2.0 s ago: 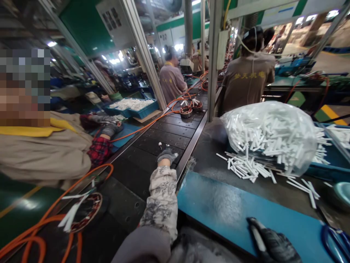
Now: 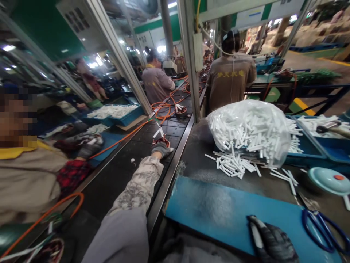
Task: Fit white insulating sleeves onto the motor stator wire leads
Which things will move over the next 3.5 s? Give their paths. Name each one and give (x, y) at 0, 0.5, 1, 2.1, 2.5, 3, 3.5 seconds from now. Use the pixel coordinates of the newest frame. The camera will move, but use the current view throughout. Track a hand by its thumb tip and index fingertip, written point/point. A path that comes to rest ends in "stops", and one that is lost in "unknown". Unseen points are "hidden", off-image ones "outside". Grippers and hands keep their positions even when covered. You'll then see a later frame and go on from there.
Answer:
copper-wound stator with orange cable: (161, 145) (173, 170) (218, 204) (216, 201) (218, 203) (217, 207) (216, 205)
left hand: (175, 148)/(168, 146) (173, 161)/(174, 160) (202, 208)/(209, 202) (215, 192)/(218, 184) (213, 195)/(214, 191) (214, 200)/(211, 196) (224, 206)/(222, 188)
right hand: (256, 228)/(251, 216) (256, 228)/(249, 216) (253, 216)/(248, 207) unknown

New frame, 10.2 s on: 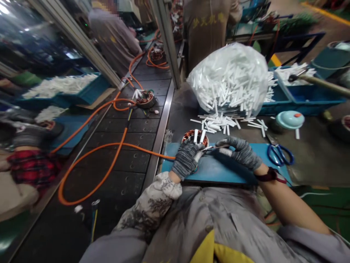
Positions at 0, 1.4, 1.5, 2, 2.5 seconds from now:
white insulating sleeve: hidden (246, 126) (246, 126) (245, 127) (238, 132)
right hand: (221, 149)/(218, 146) (251, 124)/(251, 123) (250, 125)/(251, 124) (245, 127)/(247, 125) (236, 130)/(238, 130)

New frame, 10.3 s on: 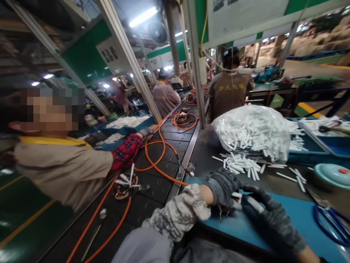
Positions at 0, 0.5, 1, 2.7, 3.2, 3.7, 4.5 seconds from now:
copper-wound stator with orange cable: (230, 196) (226, 196) (225, 193) (226, 196) (225, 189) (225, 181) (225, 182)
left hand: (244, 206)/(238, 191) (229, 184)/(228, 170) (218, 189)/(227, 186) (222, 213)/(226, 191) (225, 207)/(226, 186) (234, 197)/(228, 175) (234, 199)/(229, 176)
right hand: (248, 198)/(244, 189) (238, 210)/(228, 195) (231, 197)/(223, 193) (230, 226)/(235, 216) (235, 202)/(239, 223) (260, 180)/(263, 188) (259, 199)/(259, 197)

